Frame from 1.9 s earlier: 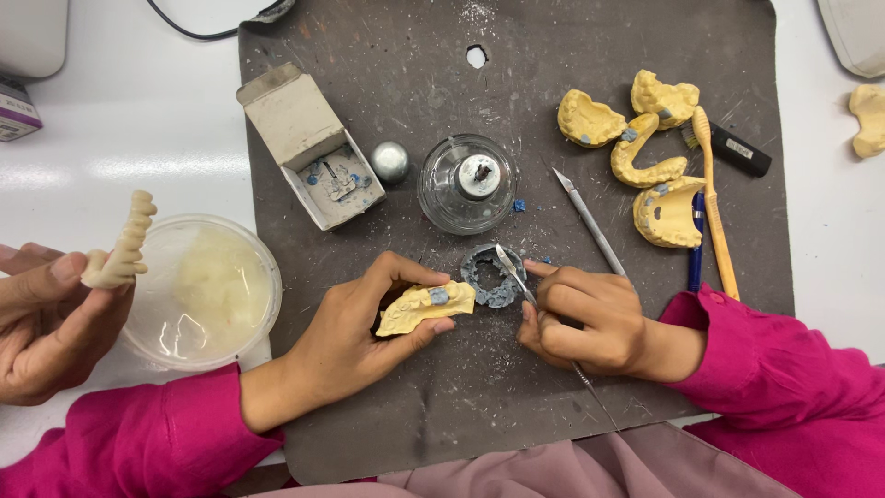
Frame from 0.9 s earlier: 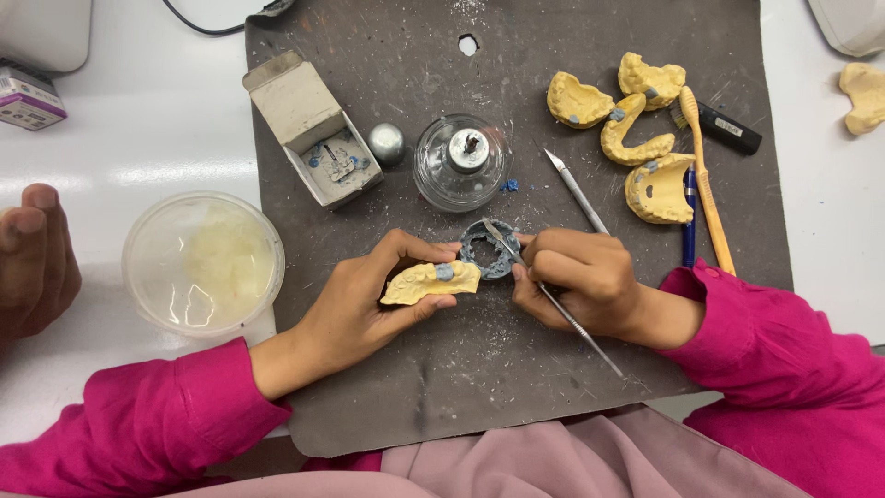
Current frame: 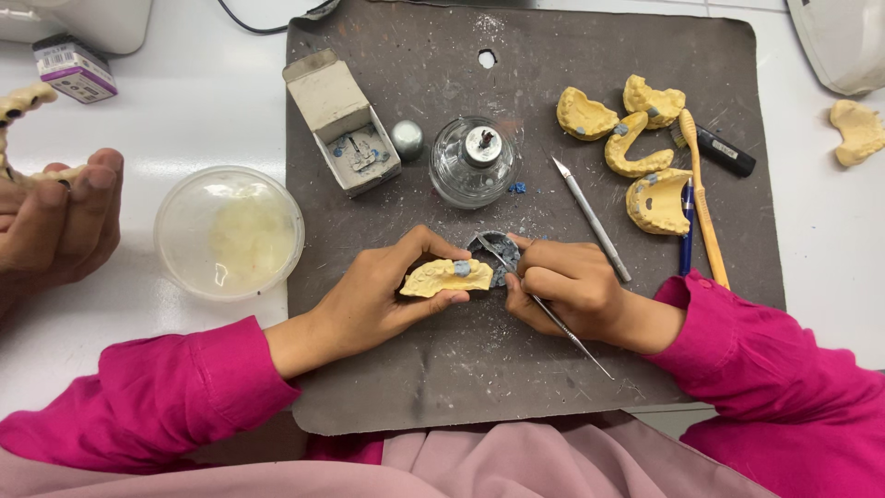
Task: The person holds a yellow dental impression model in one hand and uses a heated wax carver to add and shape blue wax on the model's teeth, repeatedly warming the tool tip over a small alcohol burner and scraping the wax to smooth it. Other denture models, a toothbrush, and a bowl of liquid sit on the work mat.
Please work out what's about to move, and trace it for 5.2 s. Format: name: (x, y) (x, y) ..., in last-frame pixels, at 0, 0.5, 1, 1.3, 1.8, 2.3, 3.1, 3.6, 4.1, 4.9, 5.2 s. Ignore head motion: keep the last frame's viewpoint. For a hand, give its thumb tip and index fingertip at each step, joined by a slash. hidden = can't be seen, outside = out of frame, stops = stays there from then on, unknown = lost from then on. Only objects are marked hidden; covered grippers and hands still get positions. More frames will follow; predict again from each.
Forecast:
yellow partial dental cast with blue wax: (447, 277) (449, 273) (441, 276) (437, 278) (426, 265) (430, 281) (432, 287) (435, 282) (442, 283) (445, 299) (445, 299)
thin double-ended metal wax carver: (545, 307) (542, 298) (561, 276) (562, 234) (563, 227) (554, 325) (546, 322) (567, 324) (552, 325) (574, 363) (559, 355)
left hand: (462, 299)/(456, 256) (462, 294)/(456, 252) (456, 301)/(448, 260) (451, 301)/(442, 259) (445, 286)/(436, 245) (446, 300)/(434, 260) (448, 311)/(435, 270) (451, 305)/(451, 261) (457, 312)/(461, 254) (464, 320)/(453, 273) (463, 316)/(452, 275)
right hand: (508, 275)/(540, 286) (507, 271)/(540, 286) (525, 258)/(555, 255) (530, 219)/(557, 210) (533, 204)/(564, 201) (517, 295)/(544, 305) (511, 293)/(548, 310) (522, 310)/(551, 296) (517, 321)/(529, 303) (512, 328)/(544, 334) (511, 324)/(544, 329)

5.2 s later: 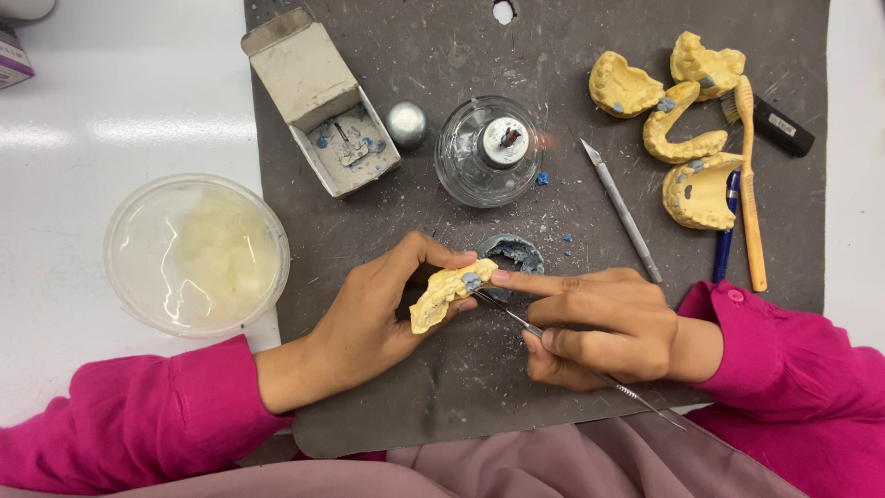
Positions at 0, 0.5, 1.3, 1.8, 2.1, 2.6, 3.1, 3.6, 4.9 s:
yellow partial dental cast with blue wax: (451, 290) (451, 289) (451, 288) (450, 287) (450, 287) (449, 287) (447, 287) (445, 282) (437, 263)
thin double-ended metal wax carver: (577, 358) (579, 357) (578, 357) (578, 356) (578, 357) (578, 357) (573, 358) (577, 353) (593, 294)
left hand: (470, 308)/(457, 265) (470, 307)/(460, 263) (470, 306)/(460, 260) (468, 304)/(458, 258) (469, 306)/(458, 260) (468, 305)/(456, 262) (467, 304)/(458, 260) (467, 302)/(453, 256) (455, 283)/(448, 238)
right hand: (524, 321)/(560, 330) (520, 321)/(553, 328) (521, 320)/(552, 329) (520, 320)/(551, 329) (519, 323)/(552, 331) (519, 319)/(552, 331) (518, 318)/(551, 330) (520, 314)/(549, 327) (545, 255)/(572, 258)

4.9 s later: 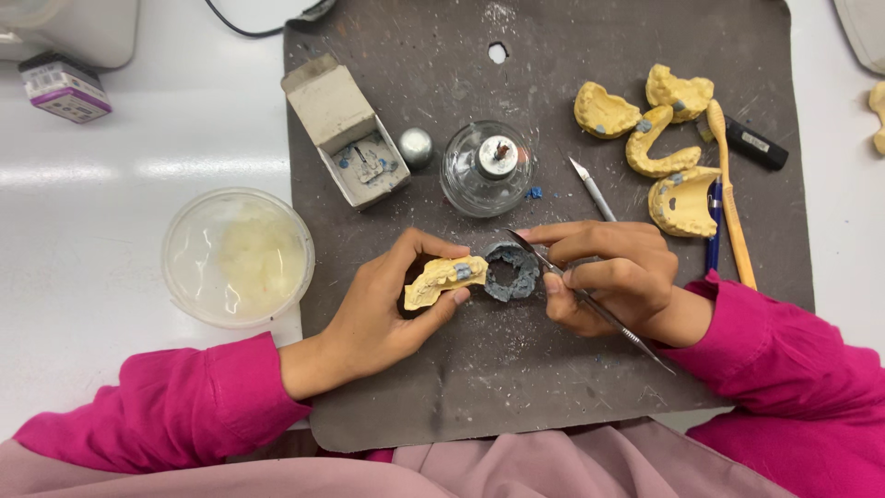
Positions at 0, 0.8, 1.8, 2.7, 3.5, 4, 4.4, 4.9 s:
yellow partial dental cast with blue wax: (445, 278) (449, 249) (425, 256) (454, 255) (473, 273) stops
thin double-ended metal wax carver: (592, 302) (602, 275) (593, 233) (598, 301) (596, 345) stops
left hand: (462, 296)/(455, 254) (479, 274)/(464, 232) (445, 270)/(428, 228) (455, 280)/(467, 211) (465, 298)/(486, 242) stops
right hand: (545, 267)/(569, 267) (557, 255)/(585, 247) (569, 228)/(595, 215) (551, 290)/(579, 274) (544, 321)/(579, 321) stops

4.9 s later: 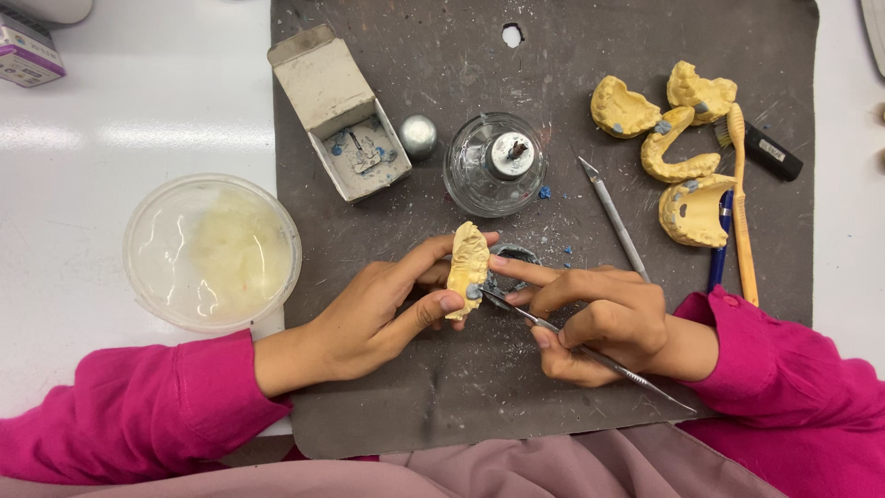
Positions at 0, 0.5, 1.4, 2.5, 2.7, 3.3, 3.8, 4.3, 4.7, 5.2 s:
thin double-ended metal wax carver: (588, 350) (585, 352) (582, 346) (582, 344) (578, 344) (579, 344) (583, 343) (624, 336) (630, 248) (577, 228)
left hand: (460, 297)/(482, 235) (460, 297)/(482, 236) (459, 302)/(475, 241) (457, 299)/(474, 236) (454, 295)/(475, 236) (458, 295)/(476, 239) (458, 298)/(480, 239) (457, 298)/(475, 241) (452, 293)/(466, 237) (456, 298)/(465, 241)
right hand: (534, 326)/(571, 327) (531, 329)/(568, 331) (530, 322)/(567, 326) (528, 319)/(567, 325) (526, 319)/(567, 328) (527, 321)/(566, 330) (528, 321)/(569, 325) (559, 332)/(596, 312) (589, 236)/(634, 262) (616, 228)/(614, 205)

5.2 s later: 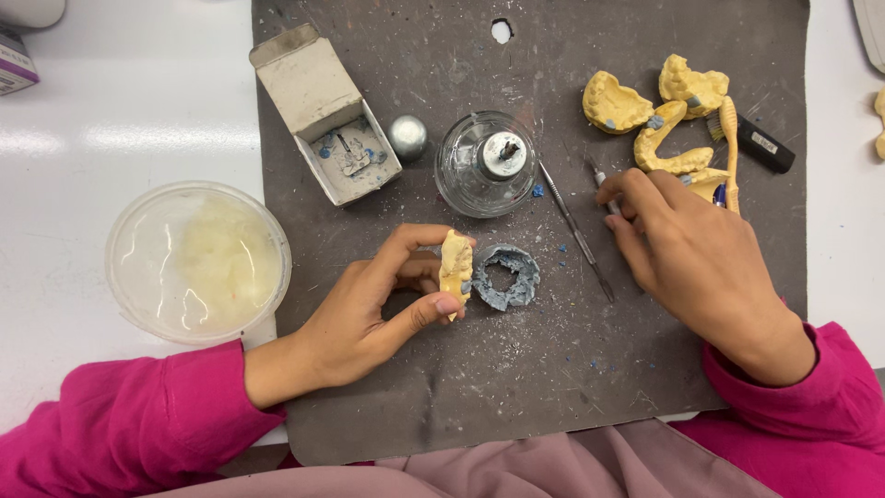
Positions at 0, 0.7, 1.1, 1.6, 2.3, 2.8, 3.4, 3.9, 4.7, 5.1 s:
yellow partial dental cast with blue wax: (455, 271) (471, 285) (477, 292) (475, 287) stops
silver craft knife: (614, 208) (681, 295) (616, 357) (603, 361) stops
left hand: (451, 299)/(459, 241) (463, 315)/(478, 255) (467, 326)/(481, 265) (467, 322)/(481, 259) (470, 325)/(482, 260) (468, 326)/(482, 262) stops
right hand: (610, 223)/(608, 201) (634, 343)/(603, 330) (542, 350)/(552, 326) (519, 328)/(546, 324) (517, 320)/(545, 329) (515, 326)/(553, 333) (513, 324)/(551, 332) stops

